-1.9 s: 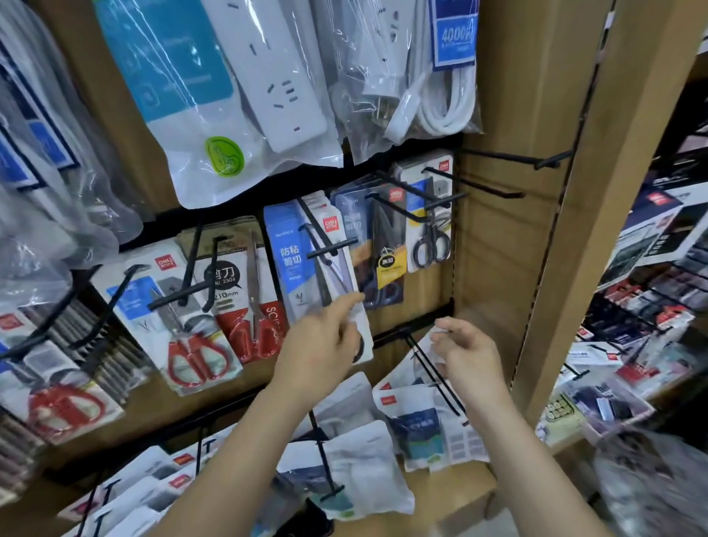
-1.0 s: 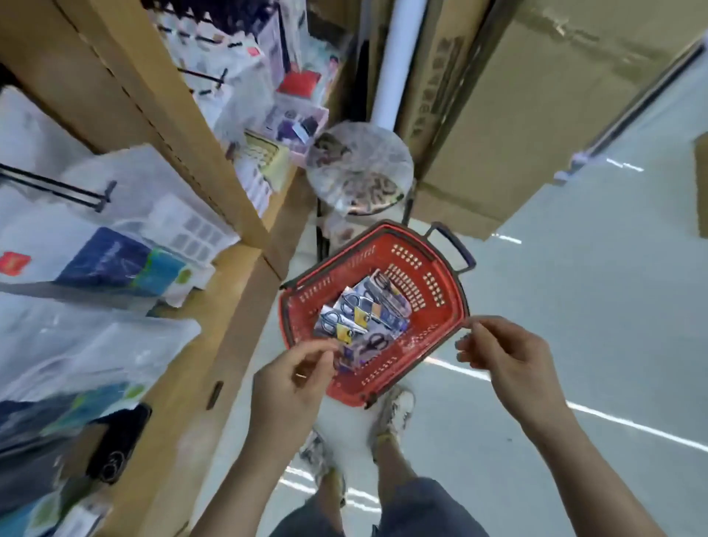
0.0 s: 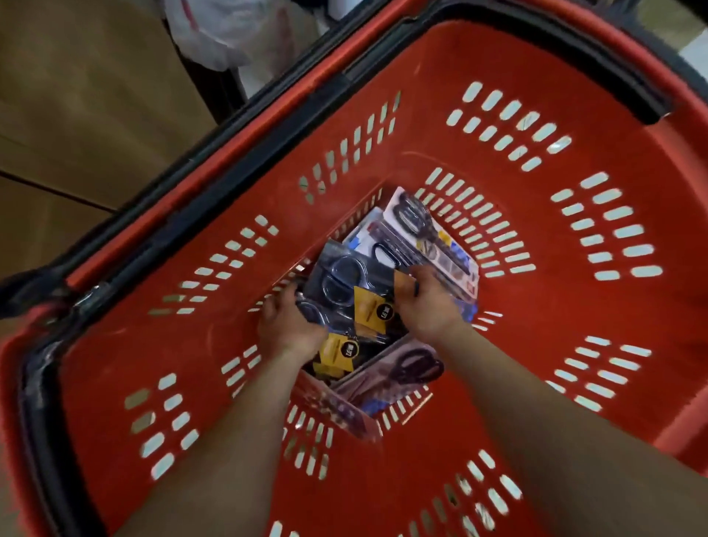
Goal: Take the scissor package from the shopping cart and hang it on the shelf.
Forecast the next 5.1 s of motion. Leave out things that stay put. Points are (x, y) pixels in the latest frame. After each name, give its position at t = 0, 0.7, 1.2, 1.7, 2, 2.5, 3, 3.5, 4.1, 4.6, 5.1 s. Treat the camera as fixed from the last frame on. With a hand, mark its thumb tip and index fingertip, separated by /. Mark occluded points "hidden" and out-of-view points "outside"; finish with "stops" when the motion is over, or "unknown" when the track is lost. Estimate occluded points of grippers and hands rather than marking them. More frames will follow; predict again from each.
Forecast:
dark blue and yellow scissor package: (332, 345) (303, 402) hidden hidden hidden hidden hidden hidden hidden hidden hidden
dark blue and yellow scissor package: (365, 293) (632, 404) hidden hidden hidden hidden hidden hidden hidden hidden hidden
left hand: (324, 327)/(298, 286) (222, 519)/(153, 457) unknown
right hand: (396, 297)/(403, 272) (608, 364)/(678, 231) unknown

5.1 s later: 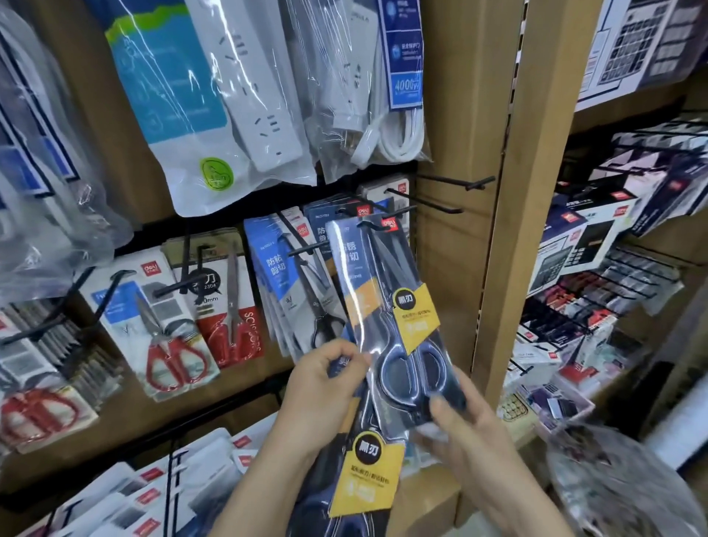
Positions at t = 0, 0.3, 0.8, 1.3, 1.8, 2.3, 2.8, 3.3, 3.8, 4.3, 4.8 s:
dark blue and yellow scissor package: (354, 465) (393, 469) (491, 447) (460, 406) (416, 363) (411, 337) (392, 327) (364, 293) (352, 273) stops
dark blue and yellow scissor package: (393, 321) (394, 308) (360, 272) (341, 232) (341, 232) (341, 232) (341, 232) hidden hidden hidden hidden
left hand: (370, 351)/(365, 376) (379, 344)/(374, 370) (348, 304)/(349, 320) (363, 348)/(374, 353) (389, 349)/(387, 365) (373, 276)/(374, 302) (350, 271)/(341, 267) (344, 290)/(331, 246) (360, 367)/(371, 357) outside outside
right hand: (419, 407)/(420, 367) (416, 475)/(420, 448) (516, 453)/(498, 439) (489, 399)/(475, 378) (459, 398)/(439, 426) (457, 382)/(435, 395) (443, 383)/(430, 397) (416, 343)/(409, 326) (461, 435)/(447, 424) outside outside

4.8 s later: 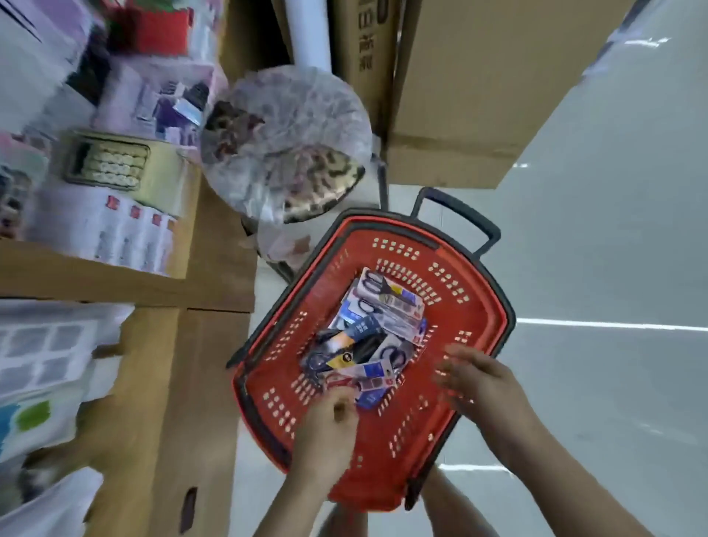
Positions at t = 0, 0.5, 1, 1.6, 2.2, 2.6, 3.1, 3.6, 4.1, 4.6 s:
white scissor package with blue and yellow label: (389, 295) (389, 293) (384, 299) (372, 317) (395, 355) (609, 330) hidden hidden hidden hidden
white scissor package with blue and yellow label: hidden hidden hidden hidden (361, 339) (249, 407) hidden hidden hidden hidden
left hand: (353, 402)/(365, 393) (372, 287)/(360, 282) (356, 313)/(358, 309) (353, 343)/(341, 336) (366, 362)/(359, 333) (219, 396)/(212, 348) unknown
right hand: (448, 365)/(439, 354) (407, 313)/(411, 317) (404, 306)/(417, 313) (398, 303)/(402, 306) (379, 336)/(389, 312) (666, 128)/outside unknown

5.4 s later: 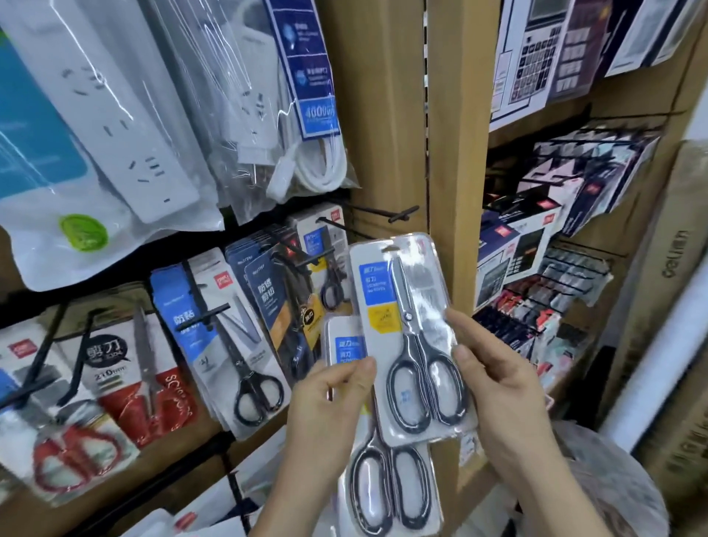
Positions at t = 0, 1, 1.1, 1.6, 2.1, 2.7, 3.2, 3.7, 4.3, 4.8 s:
white scissor package with blue and yellow label: (412, 338) (380, 305) (369, 295) (332, 255) stops
white scissor package with blue and yellow label: hidden hidden hidden hidden (406, 439) (420, 377) (403, 344) (407, 316) stops
white scissor package with blue and yellow label: (382, 454) (344, 430) (324, 429) (315, 426) (352, 408) (315, 418) (400, 422) (410, 405) (392, 392) (397, 393)
left hand: (371, 361)/(385, 366) (342, 374)/(352, 383) (317, 386)/(332, 389) (305, 398)/(298, 352) (337, 380)/(324, 358) (299, 386)/(319, 358) (362, 339)/(374, 358) (360, 308)/(379, 312) (382, 340)/(389, 366) (384, 343)/(390, 366)
right hand: (453, 349)/(445, 315) (418, 353)/(416, 316) (404, 340)/(404, 306) (383, 322)/(382, 296) (398, 388)/(391, 387) (455, 359)/(448, 357) (449, 361)/(427, 366) (446, 349)/(443, 387) (456, 357)/(434, 382) (444, 348)/(418, 366)

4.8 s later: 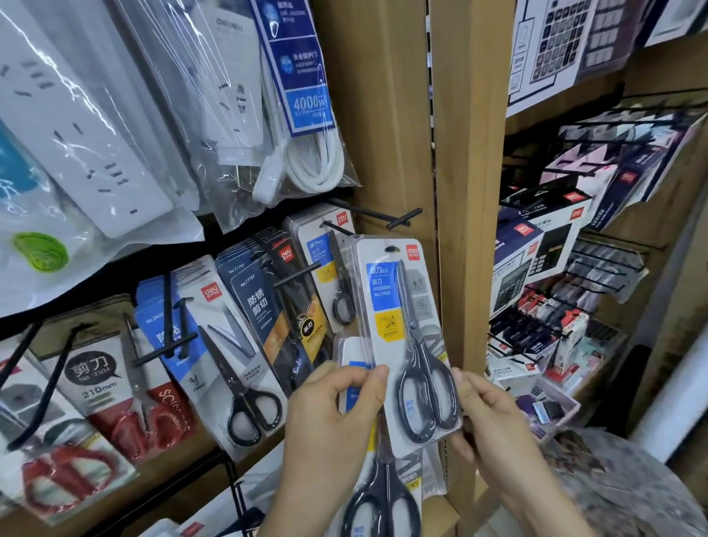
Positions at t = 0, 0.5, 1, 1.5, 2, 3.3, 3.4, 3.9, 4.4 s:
white scissor package with blue and yellow label: (407, 343) (385, 314) (346, 279) (327, 260) (327, 260) hidden hidden hidden hidden
white scissor package with blue and yellow label: (378, 471) (364, 430) (311, 436) (349, 421) (412, 346) (351, 284) (348, 280) (330, 275) hidden
left hand: (382, 369)/(390, 393) (357, 336)/(362, 370) (287, 402)/(305, 374) (328, 378)/(311, 340) (371, 327)/(386, 321) (323, 366)/(339, 318) (315, 380)/(339, 349) (351, 486)/(377, 488) outside
right hand: (453, 370)/(424, 388) (435, 366)/(420, 366) (389, 325)/(387, 322) (399, 467)/(387, 469) (464, 394)/(445, 395) (401, 327)/(396, 328) (394, 324)/(390, 325) (456, 443)/(440, 448) outside

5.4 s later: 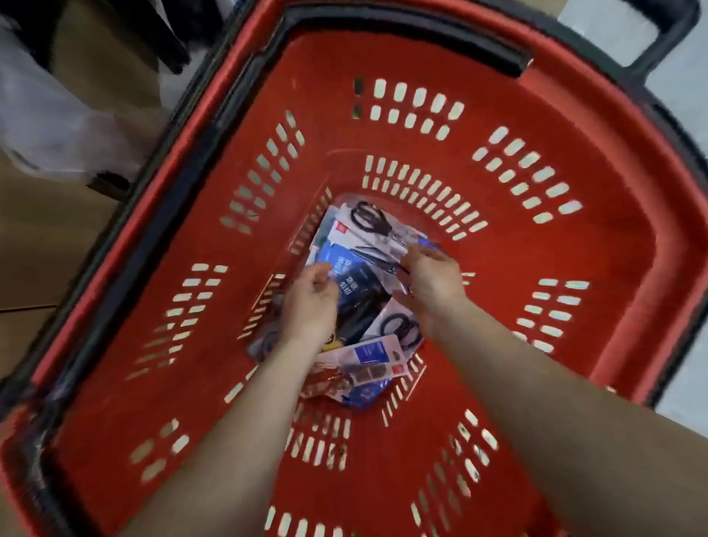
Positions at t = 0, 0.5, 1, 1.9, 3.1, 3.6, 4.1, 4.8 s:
blue and white scissor packages: (345, 264) (351, 267) (365, 312) hidden hidden hidden hidden hidden
blue and white scissor package: (382, 230) (376, 235) (400, 231) hidden hidden hidden hidden hidden
left hand: (334, 282)/(335, 268) (347, 266)/(334, 273) (371, 329)/(350, 294) unknown
right hand: (405, 256)/(404, 248) (386, 273)/(402, 259) (437, 253)/(440, 267) unknown

